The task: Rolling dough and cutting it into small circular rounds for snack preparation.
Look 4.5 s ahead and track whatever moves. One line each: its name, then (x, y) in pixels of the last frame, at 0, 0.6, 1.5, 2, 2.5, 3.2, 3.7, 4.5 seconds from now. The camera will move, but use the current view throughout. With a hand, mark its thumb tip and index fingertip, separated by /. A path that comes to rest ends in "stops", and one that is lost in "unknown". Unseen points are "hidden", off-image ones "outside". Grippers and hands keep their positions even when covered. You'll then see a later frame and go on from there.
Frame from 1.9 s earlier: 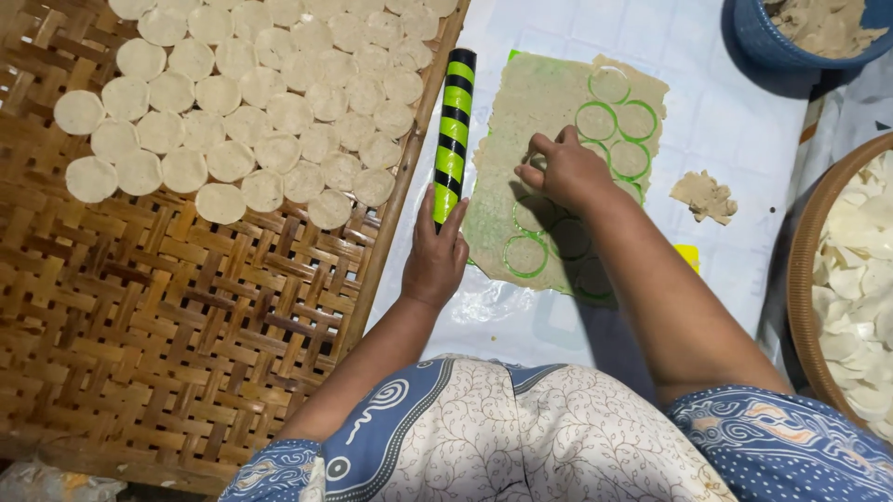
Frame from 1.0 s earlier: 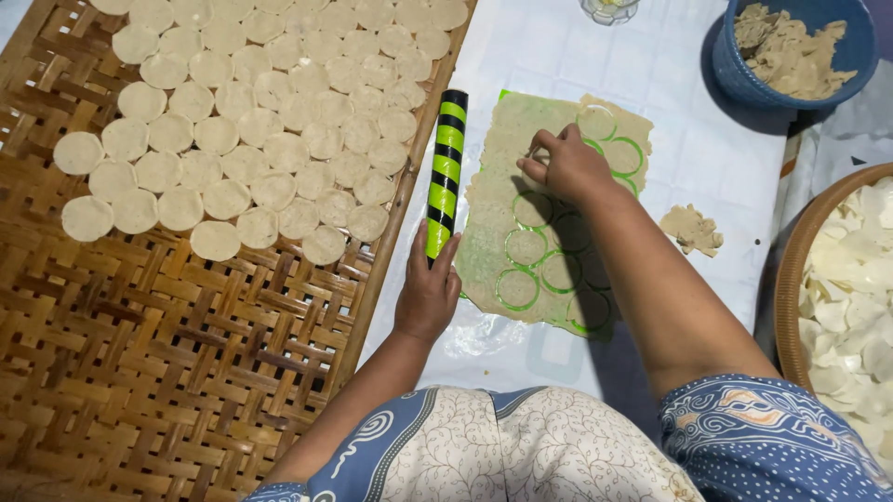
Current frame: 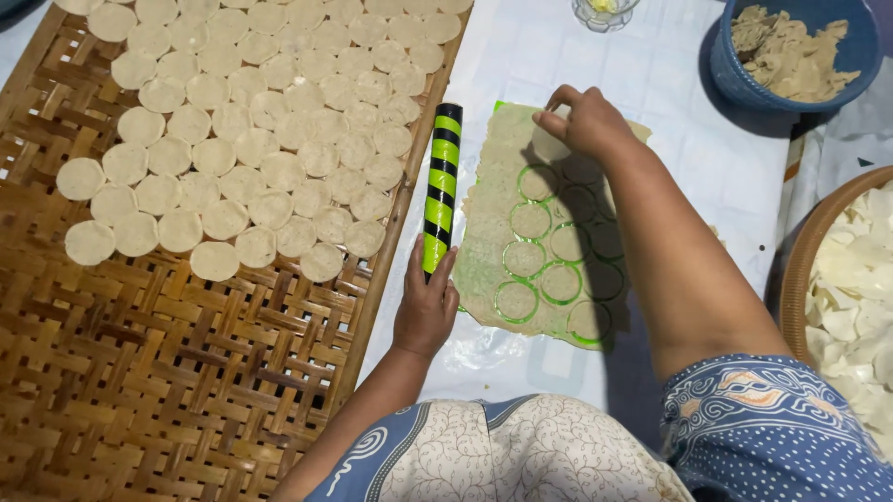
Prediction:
clear plastic round dough cutter: (555, 132) (548, 133) (513, 112) (511, 113) (512, 136) (498, 151) (502, 172) (490, 188)
right hand: (538, 117)/(553, 113) (529, 134)/(548, 126) (494, 110)/(510, 107) (493, 118)/(509, 107) (496, 123)/(510, 118) (480, 154)/(496, 145) (486, 162)/(498, 153) (474, 193)/(490, 183)

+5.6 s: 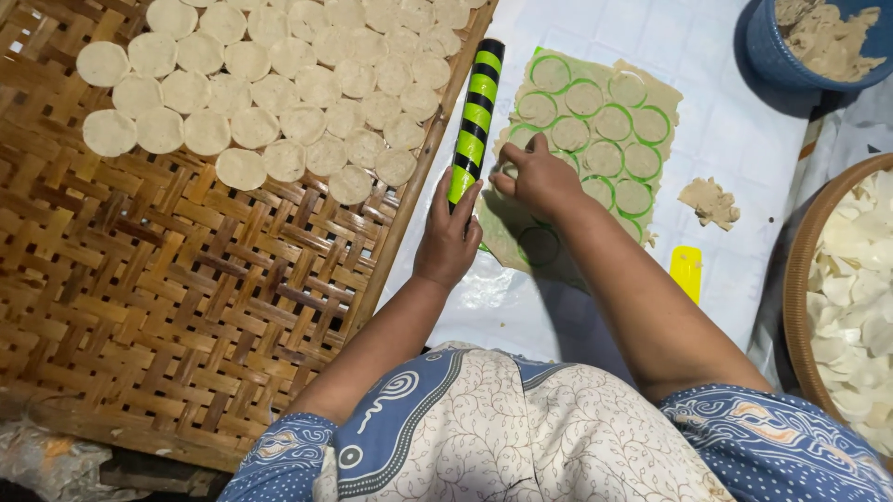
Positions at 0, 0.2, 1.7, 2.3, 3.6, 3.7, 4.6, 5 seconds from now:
clear plastic round dough cutter: (509, 173) (510, 172) (511, 219) (747, 279) (763, 290) stops
yellow plastic spatula: (685, 279) (685, 279) (685, 279) (685, 279) (681, 314) (682, 314) (658, 299) (652, 290)
right hand: (497, 180)/(508, 169) (498, 175)/(509, 164) (501, 214)/(507, 200) (711, 282)/(775, 262) (688, 365)/(695, 339) (688, 364)/(695, 338) (678, 350)/(672, 326) (667, 352)/(670, 322)

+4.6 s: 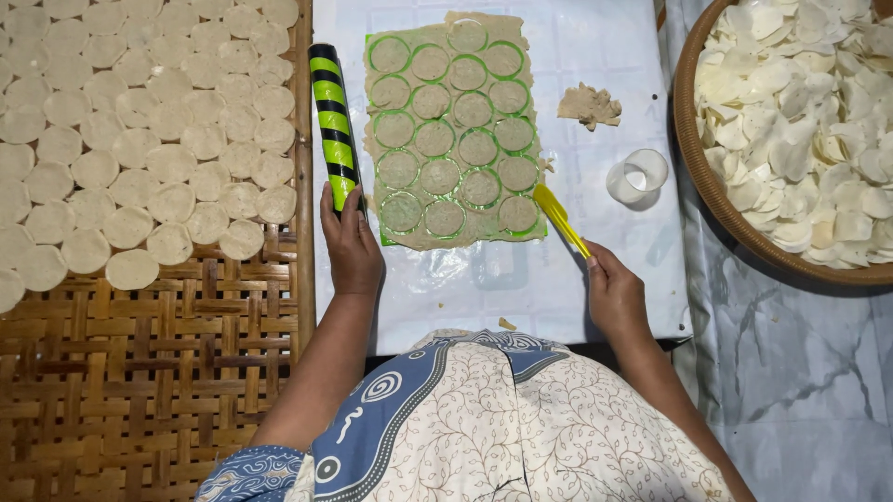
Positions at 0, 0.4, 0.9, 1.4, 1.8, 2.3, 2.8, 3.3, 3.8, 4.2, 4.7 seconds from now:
yellow plastic spatula: (561, 223) (555, 217) (555, 214) (556, 190) (550, 179) (557, 129) (548, 97) (556, 75) (549, 48) (563, 44) (542, 36)
right hand: (595, 261)/(582, 243) (589, 268)/(581, 239) (581, 261)/(576, 238) (579, 236)/(574, 213) (572, 222)/(568, 202) (577, 177)/(574, 155) (566, 141)/(564, 123) (576, 117)/(575, 95) (570, 78)/(570, 54) (596, 68)/(582, 51) (565, 65)/(555, 45)

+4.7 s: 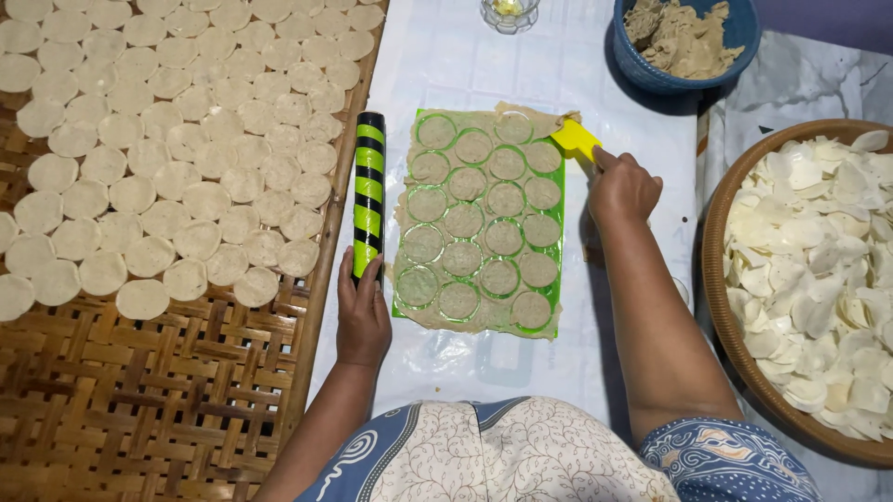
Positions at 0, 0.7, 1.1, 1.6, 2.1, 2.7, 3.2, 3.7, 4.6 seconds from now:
yellow plastic spatula: (582, 142) (612, 148) (605, 270) (612, 301) (593, 249) (524, 129) (520, 129) (508, 136) (506, 69)
right hand: (600, 173)/(593, 154) (633, 194)/(633, 173) (611, 303)/(597, 300) (614, 359)/(617, 321) (624, 302)/(618, 286) (545, 144)/(550, 144) (546, 139)/(550, 142) (540, 148)/(538, 162) (539, 93)/(527, 106)

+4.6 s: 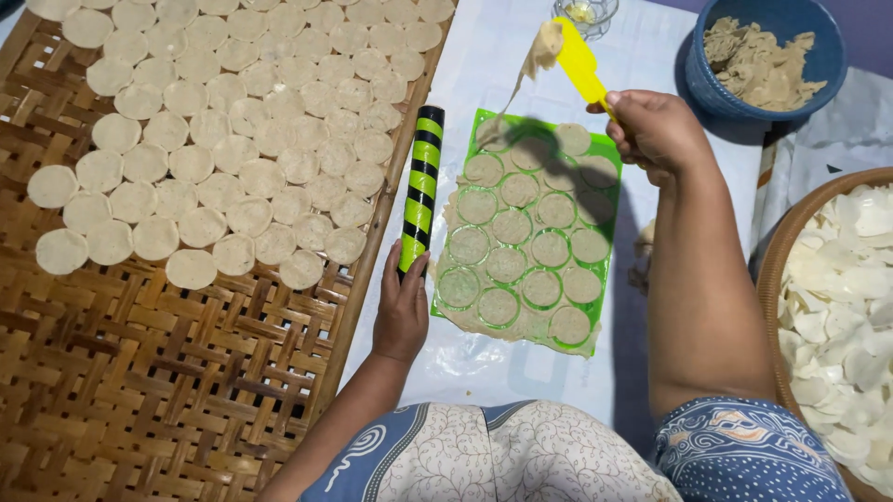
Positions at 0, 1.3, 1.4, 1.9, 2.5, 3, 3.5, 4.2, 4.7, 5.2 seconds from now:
yellow plastic spatula: (582, 68) (667, 282) (649, 309) (624, 356) (594, 358) (562, 351) (569, 337) (524, 365) (507, 351) (499, 348)
right hand: (613, 97)/(597, 109) (681, 335)/(682, 321) (663, 359)/(664, 343) (651, 403)/(646, 387) (620, 404)/(615, 389) (590, 394)/(586, 379) (594, 379)/(589, 365) (562, 396)/(551, 383) (537, 376)/(532, 368) (532, 369)/(525, 362)

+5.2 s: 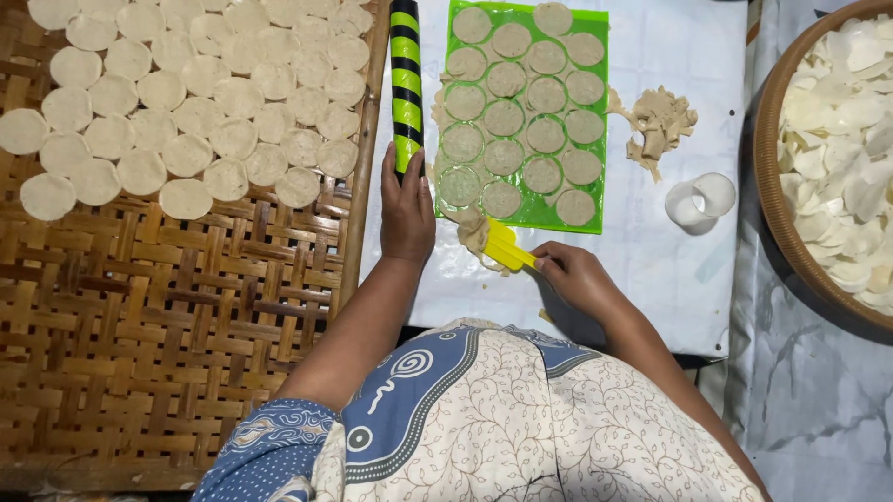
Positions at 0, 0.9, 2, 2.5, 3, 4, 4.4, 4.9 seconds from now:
yellow plastic spatula: (507, 248) (691, 127) (565, 109) (476, 79) (459, 107) (472, 158) (463, 160) (454, 147)
right hand: (541, 263)/(533, 259) (707, 171)/(701, 151) (594, 147)/(594, 141) (506, 96)/(511, 100) (500, 107)/(501, 112) (510, 148)/(508, 146) (504, 163)/(503, 171) (484, 156)/(485, 157)

